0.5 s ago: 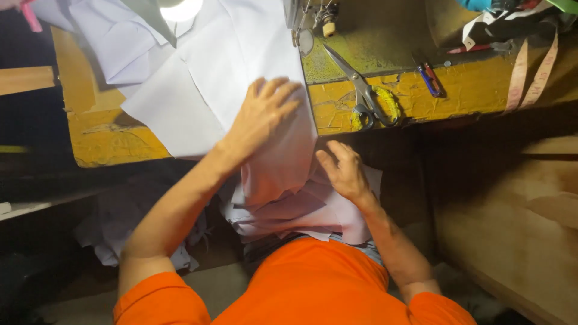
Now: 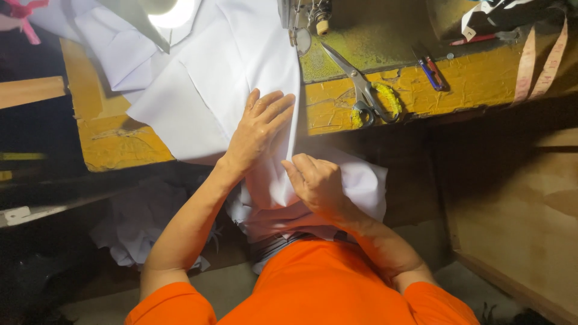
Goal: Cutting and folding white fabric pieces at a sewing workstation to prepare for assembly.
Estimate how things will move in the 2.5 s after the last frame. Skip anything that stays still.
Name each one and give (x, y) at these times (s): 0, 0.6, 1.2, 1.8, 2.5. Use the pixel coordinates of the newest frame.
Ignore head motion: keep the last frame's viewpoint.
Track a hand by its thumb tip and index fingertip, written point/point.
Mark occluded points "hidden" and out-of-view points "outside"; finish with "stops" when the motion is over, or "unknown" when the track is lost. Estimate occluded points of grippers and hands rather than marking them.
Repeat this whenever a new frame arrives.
left hand: (280, 118)/(293, 109) (277, 122)/(290, 107) (269, 123)/(279, 106) (287, 118)/(295, 106) (274, 113)/(298, 94)
right hand: (284, 164)/(296, 171) (275, 163)/(287, 175) (266, 162)/(276, 174) (311, 132)/(316, 119) (301, 135)/(306, 111)

